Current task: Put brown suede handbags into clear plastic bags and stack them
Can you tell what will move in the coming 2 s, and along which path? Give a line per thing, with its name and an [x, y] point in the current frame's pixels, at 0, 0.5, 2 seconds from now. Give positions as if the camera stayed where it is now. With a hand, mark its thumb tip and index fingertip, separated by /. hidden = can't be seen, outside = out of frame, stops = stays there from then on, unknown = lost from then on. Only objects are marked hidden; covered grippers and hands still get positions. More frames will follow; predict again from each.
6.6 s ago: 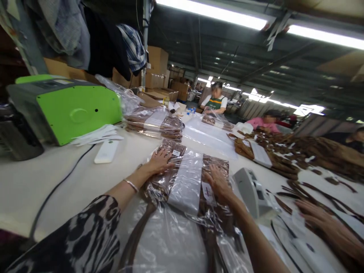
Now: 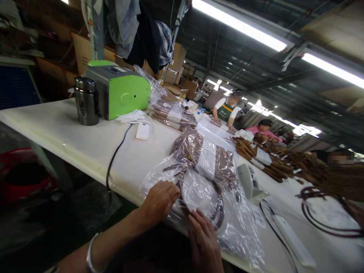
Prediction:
left hand: [178, 196]/[177, 200] [177, 215]/[183, 197] unknown
right hand: [191, 231]/[187, 217] [200, 239]/[196, 226] unknown

